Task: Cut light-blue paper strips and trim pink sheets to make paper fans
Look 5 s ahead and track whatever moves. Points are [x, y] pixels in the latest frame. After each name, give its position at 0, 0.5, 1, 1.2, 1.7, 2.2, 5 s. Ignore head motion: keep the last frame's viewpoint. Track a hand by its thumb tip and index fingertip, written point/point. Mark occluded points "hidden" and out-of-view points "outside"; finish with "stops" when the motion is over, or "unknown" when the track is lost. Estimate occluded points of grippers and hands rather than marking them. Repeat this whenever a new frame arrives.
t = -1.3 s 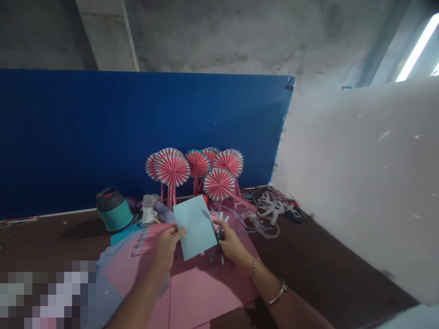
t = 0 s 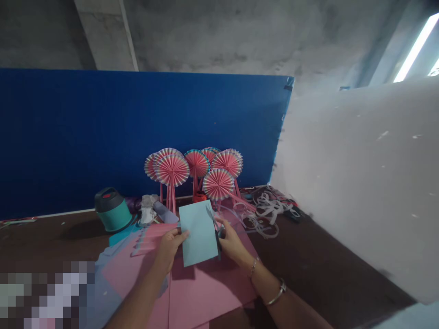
light-blue paper sheet: [198, 233] [200, 234] [200, 234] [200, 234] [200, 234] [200, 235] [179, 218]
black-handled scissors: [216, 227] [217, 227] [218, 226] [218, 226] [218, 226] [219, 226] [210, 238]
left hand: [191, 232]/[191, 231] [193, 233]/[192, 232] [193, 234]/[193, 233] [193, 234]/[193, 232] [193, 234]/[193, 232] [193, 234]/[193, 232] [174, 222]/[174, 224]
right hand: [210, 239]/[213, 220] [210, 236]/[213, 219] [211, 236]/[213, 219] [210, 236]/[213, 219] [212, 236]/[213, 221] [212, 236]/[214, 220] [203, 251]/[204, 244]

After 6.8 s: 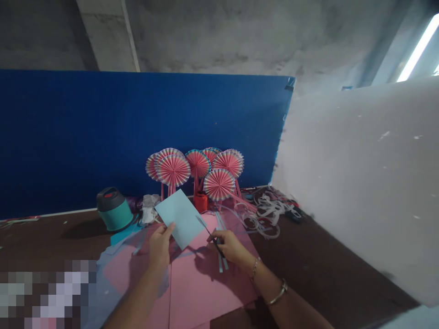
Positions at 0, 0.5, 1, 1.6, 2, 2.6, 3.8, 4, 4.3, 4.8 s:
light-blue paper sheet: [180, 218] [181, 219] [184, 221] [189, 223] [189, 223] [190, 224] [196, 230] stops
left hand: [176, 223]/[176, 223] [176, 222]/[176, 225] [179, 224]/[179, 225] [185, 226]/[185, 226] [185, 226]/[185, 226] [185, 226]/[185, 225] [191, 230]/[191, 230] stops
right hand: [209, 246]/[207, 246] [207, 249]/[206, 247] [206, 247]/[206, 245] [206, 246]/[212, 245] [208, 246]/[214, 245] [210, 245]/[211, 244] [207, 240]/[211, 218] [208, 241]/[211, 220] [212, 241]/[211, 235] [216, 243]/[211, 239]

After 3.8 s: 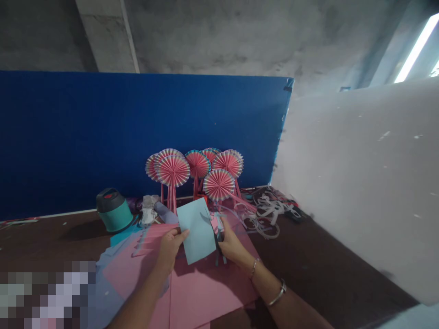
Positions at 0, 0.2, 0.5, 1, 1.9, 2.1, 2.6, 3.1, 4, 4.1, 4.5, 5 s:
light-blue paper sheet: [195, 230] [196, 230] [196, 230] [197, 230] [197, 232] [199, 233] [201, 235] [200, 237] [204, 241] stops
left hand: [191, 231]/[191, 231] [191, 231]/[191, 231] [192, 231]/[191, 230] [192, 232]/[191, 231] [193, 232]/[192, 232] [194, 233]/[193, 232] [195, 235]/[194, 235] [196, 236]/[196, 233] [199, 240]/[200, 237] stops
right hand: [206, 241]/[211, 218] [208, 241]/[211, 220] [212, 242]/[210, 235] [216, 243]/[211, 240] [216, 243]/[210, 239] [216, 242]/[210, 237] [215, 240]/[211, 236] stops

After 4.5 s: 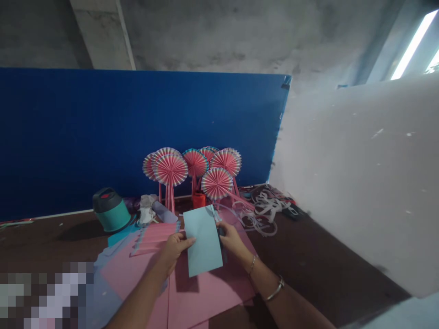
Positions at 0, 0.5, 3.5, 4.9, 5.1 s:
light-blue paper sheet: [202, 240] [202, 240] hidden hidden [187, 224]
black-handled scissors: [217, 227] [218, 227] [209, 236] stops
right hand: [215, 239]/[211, 233] [216, 238]/[213, 233] [206, 247]/[204, 244] [203, 247]/[206, 245] [204, 245]/[204, 234]

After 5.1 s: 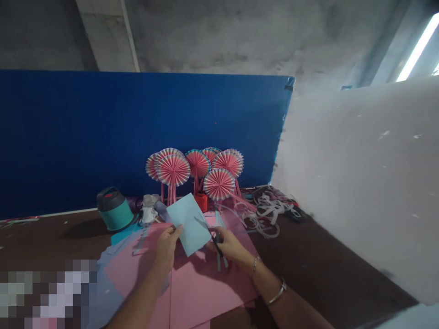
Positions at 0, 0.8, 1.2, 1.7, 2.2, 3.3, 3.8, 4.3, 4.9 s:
light-blue paper sheet: [189, 224] [190, 224] [189, 224] [189, 224] [190, 225] [196, 230] [196, 230] [197, 232] [201, 236]
left hand: [185, 226]/[183, 229] [186, 226]/[187, 226] [186, 226]/[186, 225] [185, 226]/[186, 226] [186, 226]/[187, 228] [193, 231]/[193, 231] [193, 230]/[193, 230] [195, 233]/[195, 232] [199, 235]/[197, 235]
right hand: [206, 246]/[206, 235] [210, 247]/[206, 231] [212, 245]/[206, 234] [217, 247]/[209, 241] [213, 248]/[207, 239] unknown

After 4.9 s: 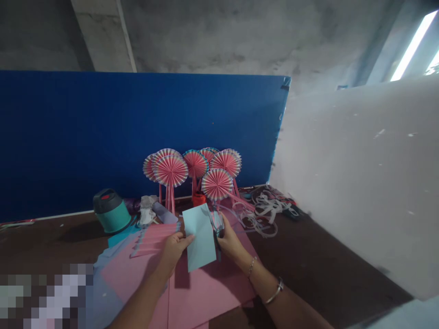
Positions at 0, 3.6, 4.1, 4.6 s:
light-blue paper sheet: [199, 237] hidden [171, 216] [173, 216]
black-handled scissors: [215, 228] [229, 219] [229, 219] [214, 236]
right hand: [208, 236]/[212, 211] [224, 218]/[225, 210] [222, 221]/[221, 210] [207, 244]/[206, 234]

